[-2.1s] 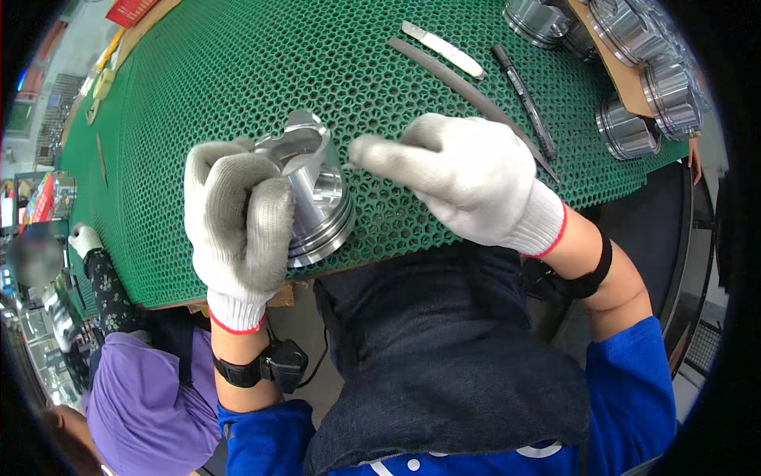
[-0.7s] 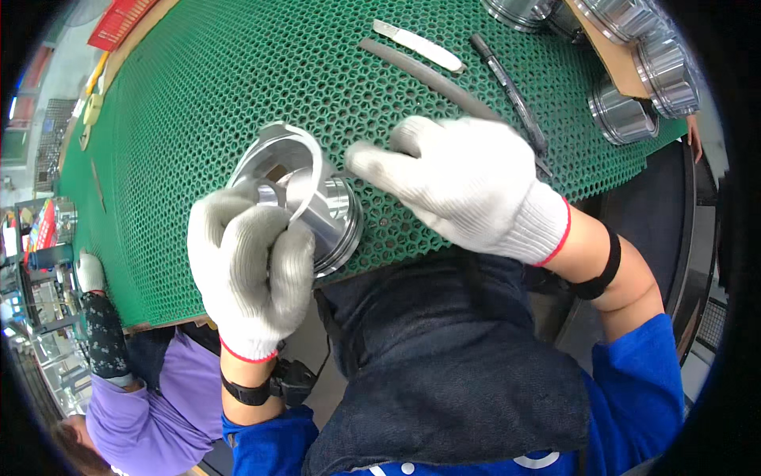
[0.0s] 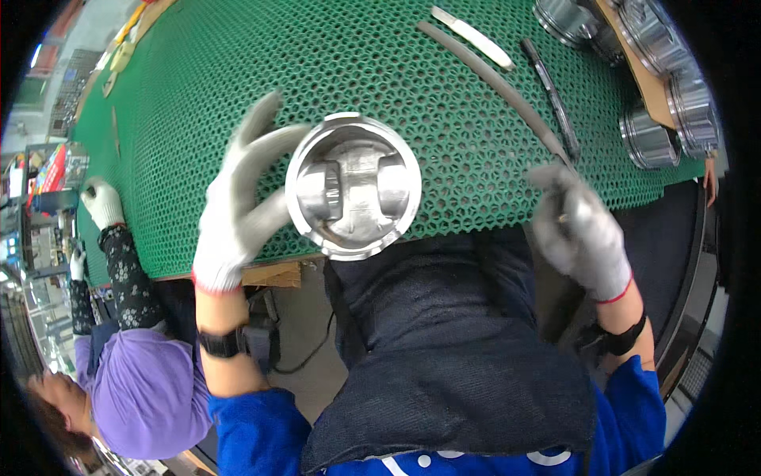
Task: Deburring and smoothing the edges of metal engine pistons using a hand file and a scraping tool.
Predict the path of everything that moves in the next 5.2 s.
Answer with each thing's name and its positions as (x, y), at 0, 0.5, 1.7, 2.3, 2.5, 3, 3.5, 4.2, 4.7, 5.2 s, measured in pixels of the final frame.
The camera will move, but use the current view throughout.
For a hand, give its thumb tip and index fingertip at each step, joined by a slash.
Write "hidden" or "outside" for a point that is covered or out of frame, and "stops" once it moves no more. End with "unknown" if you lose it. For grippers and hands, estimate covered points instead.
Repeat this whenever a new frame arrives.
silver metal piston: (353, 186) (400, 199) (285, 174) (419, 160) (427, 167) (388, 156) (421, 171) hidden hidden hidden
thin metal scraping tool: (564, 219) (440, 189) (538, 147) (668, 210) hidden hidden hidden (555, 160) stops
black marker pen: (551, 98) (551, 98) (537, 84) (559, 154) (519, 157) (540, 88) (506, 160) (528, 100) stops
left hand: (300, 178)/(298, 129) (397, 194)/(410, 137) (292, 208)/(240, 144) (453, 147)/(397, 96) (452, 174)/(415, 124) (330, 143)/(338, 112) (445, 191)/(429, 154) unknown
right hand: (579, 191)/(526, 190) (456, 206)/(466, 202) (545, 163)/(542, 120) (620, 185)/(595, 145) (588, 182)/(570, 134) (572, 146)/(566, 102) (559, 185)/(541, 155) (557, 153)/(553, 114) stops

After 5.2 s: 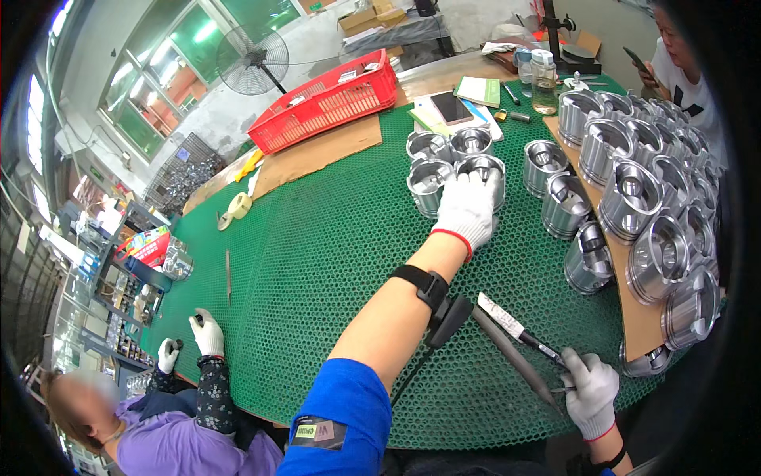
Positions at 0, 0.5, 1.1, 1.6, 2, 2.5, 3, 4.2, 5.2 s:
silver metal piston: (483, 181) (486, 185) (416, 327) (387, 393) (400, 427) (400, 424) (340, 443) (360, 470) (360, 422)
silver metal piston: (429, 187) (434, 180) (359, 297) (359, 324) stops
thin metal scraping tool: (561, 390) (560, 393) (572, 378) (549, 392) (529, 403) (501, 415) hidden outside (466, 422)
black marker pen: (545, 350) (545, 352) (555, 342) (561, 330) (559, 333) (560, 340) stops
white utility knife: (501, 315) (501, 315) (501, 315) (501, 315) (501, 315) (501, 315) (500, 305) (428, 470) (508, 351)
left hand: (493, 218)/(495, 174) (468, 207)/(464, 181) (378, 345)/(385, 326) (397, 429)/(372, 390) (405, 459)/(396, 434) (392, 442)/(380, 421) (299, 438)/(307, 407) (326, 475)/(349, 449) (374, 456)/(355, 424)
right hand: (567, 380)/(568, 352) (564, 380)/(567, 353) (576, 367)/(575, 339) (581, 354)/(582, 331) (578, 359)/(579, 336) (504, 397)/(493, 379) (513, 315)/(511, 290) (471, 454)/(451, 450) (479, 433)/(465, 411)

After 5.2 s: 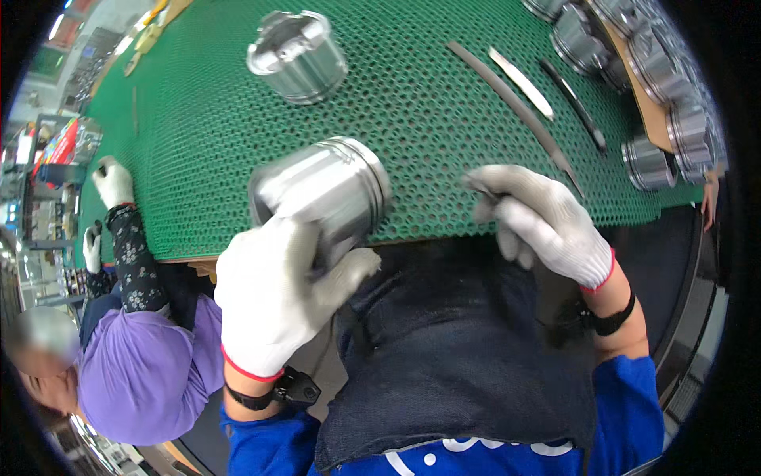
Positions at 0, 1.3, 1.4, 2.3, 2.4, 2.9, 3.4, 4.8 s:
silver metal piston: (321, 198) (390, 148) (370, 166) (354, 150) (355, 150) (359, 187) (416, 206) (388, 190)
thin metal scraping tool: (485, 190) hidden hidden (406, 134) (390, 137) (496, 253) (504, 214) hidden
left hand: (353, 269)/(312, 209) (373, 244)/(332, 191) (375, 255)/(326, 186) (325, 134)/(318, 124) (336, 141)/(327, 131) (386, 276)/(382, 243) (414, 199)/(436, 146) (375, 177)/(372, 115)
right hand: (513, 204)/(477, 176) (415, 394)/(416, 378) (391, 419)/(403, 404) (456, 147)/(426, 127) (446, 143)/(416, 125) (467, 210)/(431, 224) (510, 222)/(502, 228) (496, 255)/(481, 281)

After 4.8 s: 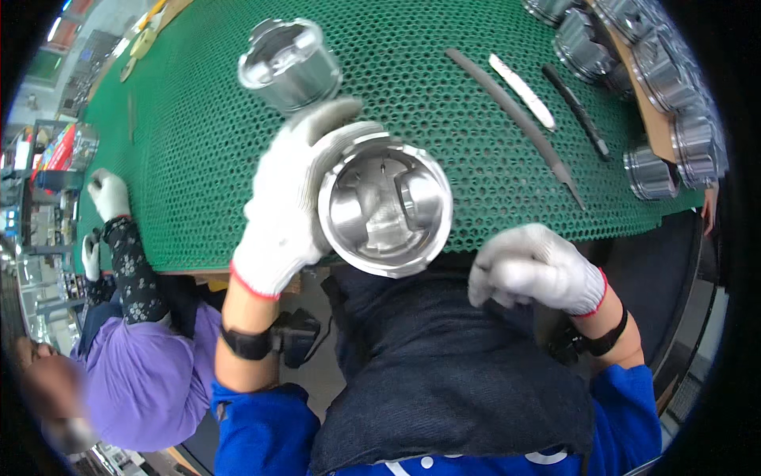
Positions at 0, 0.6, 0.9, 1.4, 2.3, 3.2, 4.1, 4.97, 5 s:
silver metal piston: (384, 206) (441, 200) (421, 178) (215, 161) (159, 158) hidden hidden hidden hidden
silver metal piston: (290, 67) (290, 67) (290, 67) (290, 67) (332, 202) (327, 308) (309, 209) (335, 246) (343, 242)
thin metal scraping tool: hidden (470, 218) (473, 231) (499, 215) hidden hidden hidden hidden hidden
white utility knife: (522, 92) (522, 92) (522, 92) (522, 92) (502, 72) (457, 281) (454, 100) stops
left hand: (371, 191)/(367, 128) (441, 169)/(450, 139) (411, 141)/(431, 115) (198, 153)/(186, 135) (360, 264)/(337, 230) (196, 278)/(286, 254) (237, 221)/(285, 178) (215, 264)/(297, 177) (212, 263)/(298, 172)
right hand: (492, 273)/(477, 295) (477, 228)/(489, 229) (480, 231)/(505, 227) (501, 220)/(518, 218) (538, 101)/(535, 78) (497, 260)/(464, 237) (657, 353)/(671, 318) (580, 385)/(608, 374) (570, 343)/(585, 327)

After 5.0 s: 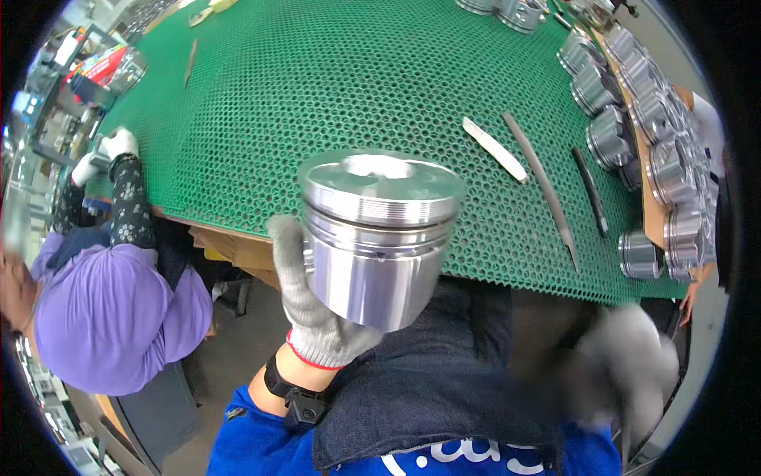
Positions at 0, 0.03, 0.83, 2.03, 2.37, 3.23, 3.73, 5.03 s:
silver metal piston: (378, 238) (383, 237) (351, 238) (373, 225) (370, 200) (394, 207) (405, 213) (399, 208)
thin metal scraping tool: hidden hidden (460, 242) (480, 303) (547, 261) (492, 288) (535, 293) hidden
left hand: (260, 218)/(370, 167) (258, 215)/(373, 163) (244, 258)/(350, 193) (411, 288)/(420, 261) (396, 261)/(384, 240) (429, 268)/(441, 242) (416, 195)/(427, 158) (404, 262)/(348, 164)
right hand: (573, 383)/(600, 362) (564, 350)/(583, 325) (487, 258)/(478, 228) (465, 278)/(435, 290) (547, 227)/(509, 226) (482, 265)/(452, 269) (544, 264)/(510, 271) (504, 298)/(489, 301)

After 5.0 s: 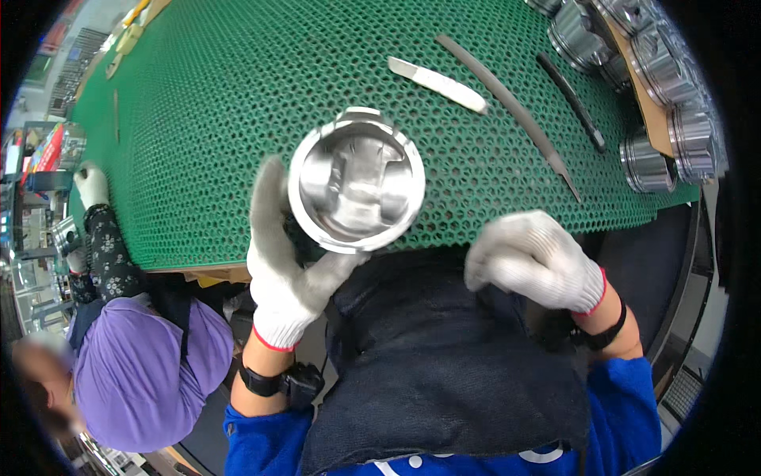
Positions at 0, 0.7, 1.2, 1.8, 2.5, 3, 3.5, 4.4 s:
silver metal piston: (356, 181) (450, 223) (435, 179) (309, 183) (384, 170) (380, 172) (379, 166) (373, 163)
thin metal scraping tool: hidden (463, 247) (470, 230) hidden hidden (475, 230) (475, 182) hidden
long grey hand file: (514, 108) (514, 108) (514, 108) (514, 108) (535, 196) (410, 117) (418, 73) (546, 76)
left hand: (364, 250)/(267, 166) (421, 208)/(457, 154) (410, 141)/(431, 95) (305, 180)/(253, 143) (367, 240)/(389, 190) (433, 217)/(431, 178) (428, 215)/(421, 184) (375, 222)/(376, 164)
right hand: (486, 273)/(474, 272) (475, 253)/(475, 251) (481, 233)/(501, 221) (525, 180)/(528, 149) (561, 261)/(568, 222) (495, 199)/(444, 139) (482, 150)/(444, 80) (565, 150)/(562, 112)

